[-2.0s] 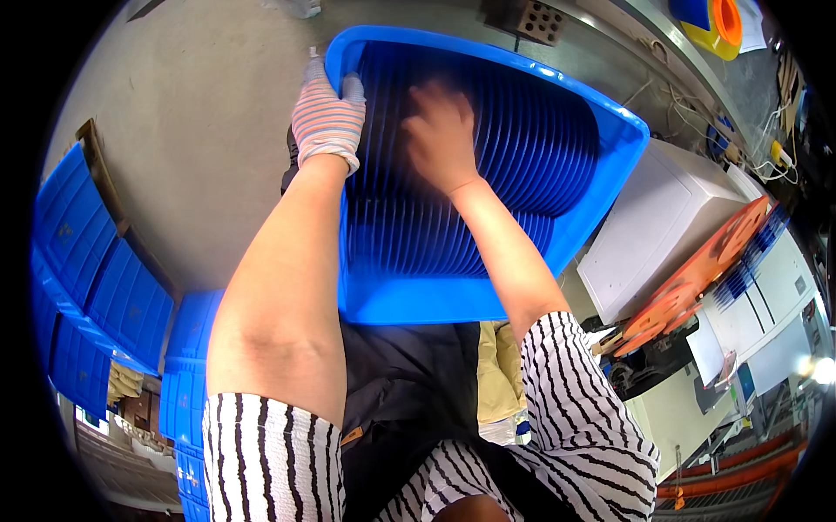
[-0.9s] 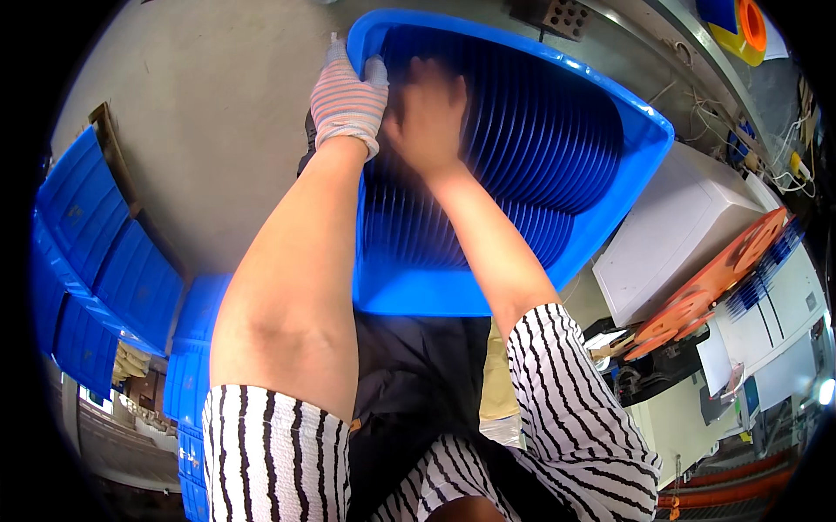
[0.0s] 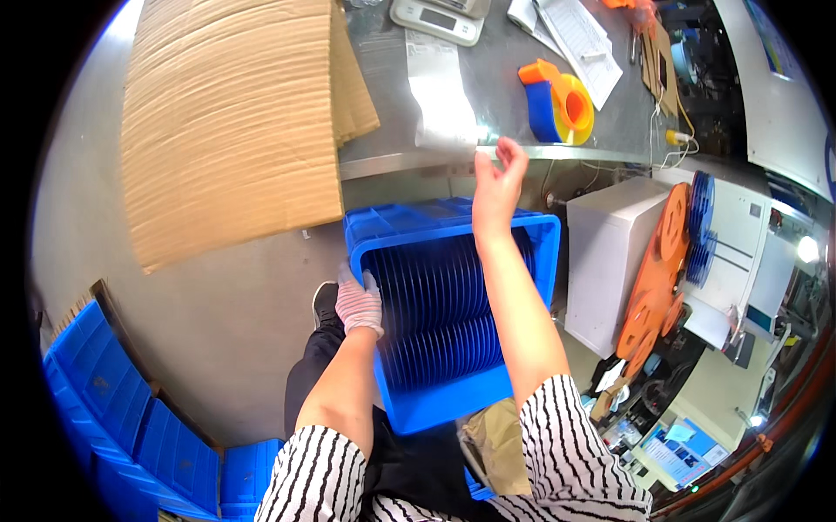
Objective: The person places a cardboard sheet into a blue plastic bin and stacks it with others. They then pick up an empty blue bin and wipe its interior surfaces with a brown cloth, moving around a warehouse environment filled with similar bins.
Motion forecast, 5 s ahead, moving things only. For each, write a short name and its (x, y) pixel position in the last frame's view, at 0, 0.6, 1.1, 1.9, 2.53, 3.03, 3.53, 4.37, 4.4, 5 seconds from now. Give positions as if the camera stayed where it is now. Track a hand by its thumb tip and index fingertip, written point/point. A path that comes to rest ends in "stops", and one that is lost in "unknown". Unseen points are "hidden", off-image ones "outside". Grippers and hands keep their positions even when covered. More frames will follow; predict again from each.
small white label sticker: hidden hidden hidden hidden hidden (432, 56) (438, 57) (470, 66) (478, 64) (385, 323)
left hand: (366, 273)/(345, 259) (426, 124)/(416, 88) (439, 143)/(421, 116) (442, 146)/(424, 113) (441, 145)/(423, 115) (439, 145)/(423, 115) (442, 143)/(425, 115) (447, 139)/(428, 111) (448, 139)/(430, 109) (378, 340)/(376, 315)
right hand: (479, 154)/(500, 144) (446, 78)/(470, 68) (444, 70)/(464, 56) (437, 72)/(440, 65) (439, 68)/(443, 61) (443, 73)/(448, 64) (443, 73)/(449, 66) (475, 78)/(476, 75) (486, 75)/(486, 73) (399, 324)/(401, 318)

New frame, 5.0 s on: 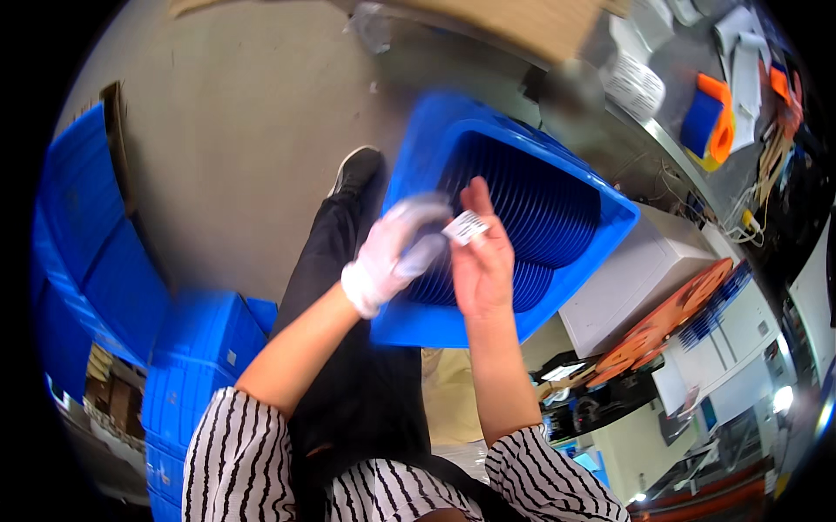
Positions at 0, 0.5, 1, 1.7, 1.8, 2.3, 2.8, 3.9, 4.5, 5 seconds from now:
small white label sticker: (465, 228) (360, 269) (445, 300) (535, 375) (531, 368) (526, 312) (513, 293) (502, 285) hidden hidden
left hand: (441, 244)/(444, 211) (363, 282)/(362, 278) (437, 329)/(442, 294) (537, 337)/(561, 330) (574, 305)/(595, 292) (585, 265)/(599, 250) (584, 267)/(594, 252) (579, 261)/(593, 248) (573, 294)/(589, 269) unknown
right hand: (474, 237)/(478, 230) (396, 272)/(404, 250) (460, 311)/(436, 286) (530, 378)/(533, 375) (528, 368)/(533, 367) (526, 306)/(544, 292) (514, 289)/(530, 271) (517, 285)/(512, 266) (536, 305)/(546, 300) (548, 97)/(579, 74)

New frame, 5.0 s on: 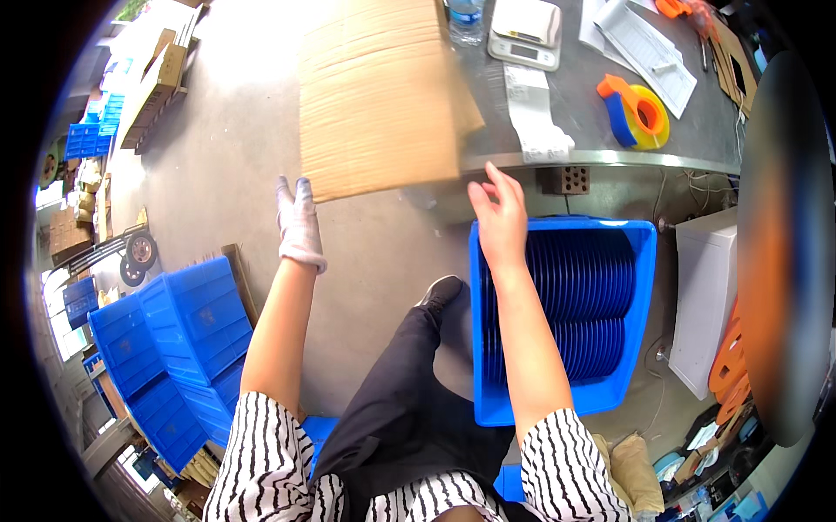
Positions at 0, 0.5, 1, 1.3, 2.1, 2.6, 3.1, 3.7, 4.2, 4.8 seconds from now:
blue plastic bin filled with reels: (564, 317) (564, 317) (564, 317) (564, 317) (564, 317) (564, 317) (564, 317) (564, 317) (551, 338) (524, 395)
brown cardboard sheet: (376, 98) (374, 156) (489, 311) (593, 284) (587, 239) (590, 239) (580, 215) (603, 252) (571, 267) (498, 357)
brown cardboard sheet: hidden outside (622, 271) (585, 400) (573, 409) (571, 410) (568, 392) (564, 394) (565, 404) (550, 453)
left hand: (305, 179)/(283, 181) (280, 221)/(308, 215) (405, 357)/(420, 344) (490, 312)/(502, 288) (535, 245)/(560, 222) (557, 239)/(568, 228) (555, 217)/(562, 204) (595, 240)/(608, 228) (567, 201)/(556, 207) (469, 326)/(477, 323)
right hand: (473, 189)/(489, 166) (482, 277)/(483, 272) (489, 442)/(495, 438) (516, 483)/(522, 479) (539, 407)/(549, 419) (556, 407)/(573, 424) (557, 378)/(565, 394) (564, 411)/(580, 417) (553, 412)/(544, 409) (535, 457)/(535, 448)

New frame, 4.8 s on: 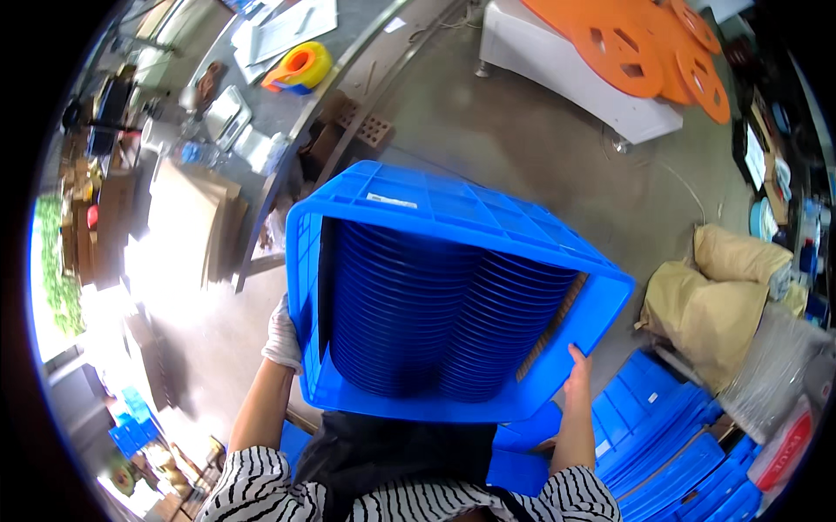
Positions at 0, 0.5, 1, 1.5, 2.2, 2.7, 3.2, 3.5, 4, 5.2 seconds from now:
blue plastic bin filled with reels: (444, 300) (350, 297) (271, 362) (243, 421) (210, 445) (216, 446) (212, 459) (201, 462) (205, 465) (223, 460)
brown cardboard sheet: (325, 287) (259, 316) (284, 410) (301, 472) (249, 491) (252, 480) (234, 499) (197, 496) (211, 496) (224, 467)
brown cardboard sheet: (553, 326) (502, 295) (285, 345) (192, 399) (167, 419) (173, 432) (188, 441) (201, 424) (194, 435) (203, 450)
left hand: (292, 286)/(315, 282) (258, 322)/(266, 308) (279, 434)/(277, 422) (316, 488)/(309, 478) (244, 510)/(254, 497) (241, 487)/(251, 487) (209, 475)/(212, 482) (219, 480)/(224, 487) (212, 446)/(223, 458) (215, 424)/(217, 416)
right hand: (572, 344)/(573, 336) (551, 308)/(561, 274) (362, 251)/(350, 211) (212, 299)/(208, 290) (177, 363)/(179, 362) (168, 384)/(172, 380) (192, 416)/(200, 410) (176, 417)/(185, 415) (169, 411)/(173, 416) (200, 449)/(205, 447)

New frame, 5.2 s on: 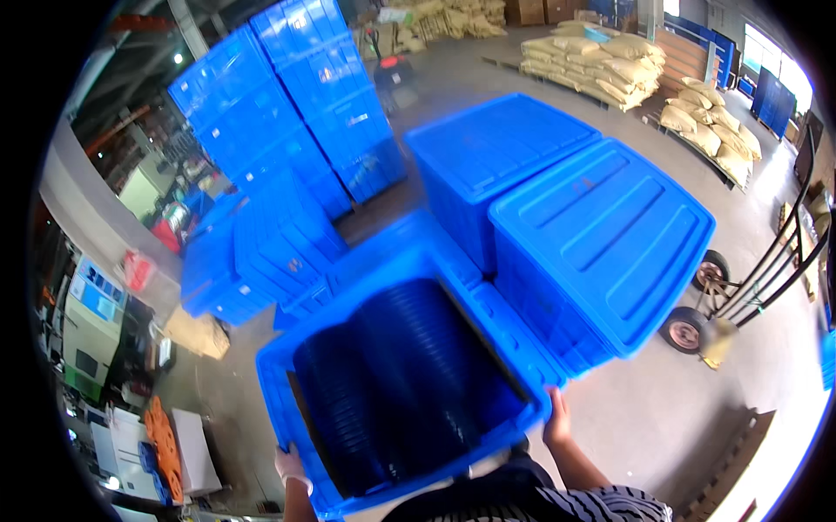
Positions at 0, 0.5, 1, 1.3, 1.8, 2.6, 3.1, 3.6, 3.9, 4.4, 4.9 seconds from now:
blue plastic bin filled with reels: (398, 385) (396, 389) (390, 394) (389, 405) (396, 408) (395, 413) (532, 298) (632, 234) (660, 238) (645, 197) (643, 214)
small white label sticker: hidden hidden hidden hidden hidden hidden hidden hidden hidden (543, 250) (569, 270)
brown cardboard sheet: (490, 346) (493, 355) (479, 359) (477, 362) hidden hidden hidden (753, 216) (767, 207) hidden hidden
brown cardboard sheet: (311, 431) (311, 431) (304, 429) (300, 429) (312, 441) hidden hidden (535, 253) (533, 255) (629, 126) (639, 153)
left hand: (290, 442)/(280, 445) (283, 439)/(279, 434) (276, 438)/(270, 443) (274, 436)/(269, 442) (296, 452)/(296, 449) outside (301, 444)/(291, 428) (378, 203)/(365, 195) (481, 277)/(460, 244) (538, 210)/(505, 195) (628, 323)/(590, 304)
right hand: (557, 391)/(542, 390) (525, 410)/(525, 414) (527, 402)/(534, 402) (493, 412)/(503, 410) (494, 419)/(505, 421) (537, 369)/(533, 375) (686, 337)/(667, 339) (738, 295)/(724, 292) (777, 318)/(769, 303) (762, 193)/(760, 184) (740, 174)/(738, 164)

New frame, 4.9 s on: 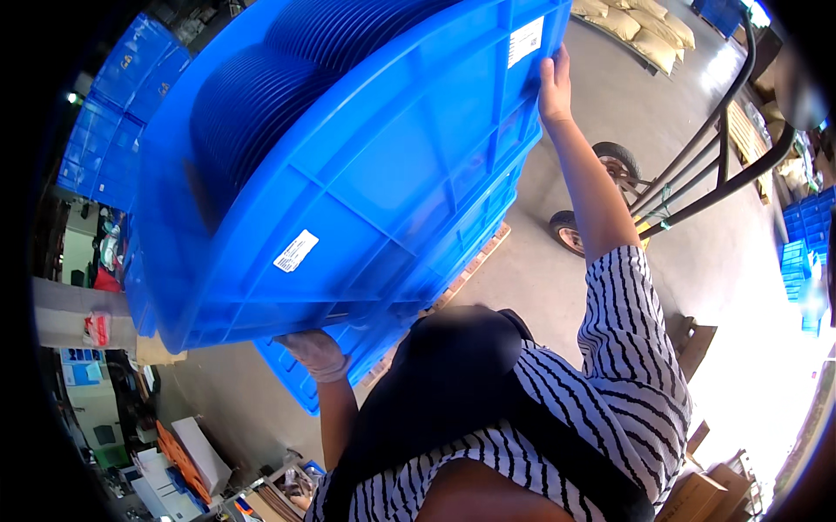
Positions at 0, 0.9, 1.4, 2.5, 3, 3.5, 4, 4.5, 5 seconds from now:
blue plastic bin filled with reels: (340, 176) (288, 166) (288, 166) (288, 166) (288, 166) (288, 166) hidden hidden hidden
small white label sticker: (297, 251) (464, 98) hidden hidden hidden hidden hidden hidden hidden
empty blue plastic bin: (182, 245) (182, 245) (182, 245) (182, 245) (182, 245) (176, 233) (179, 256) (178, 254) (159, 265)
left hand: (298, 321)/(271, 304) (327, 366)/(294, 359) (350, 483)/(351, 482) (266, 454)/(270, 454) (167, 352)/(168, 349) (160, 283)/(158, 286) (161, 311)/(159, 309) (162, 315)/(167, 313) (163, 330)/(171, 329)
right hand: (547, 56)/(560, 42) (549, 123)/(570, 111) (346, 388)/(350, 376) (253, 356)/(259, 352) (232, 307)/(236, 302) (192, 206)/(201, 203) (175, 216)/(180, 222) (194, 214)/(203, 219) (145, 216)/(155, 219)

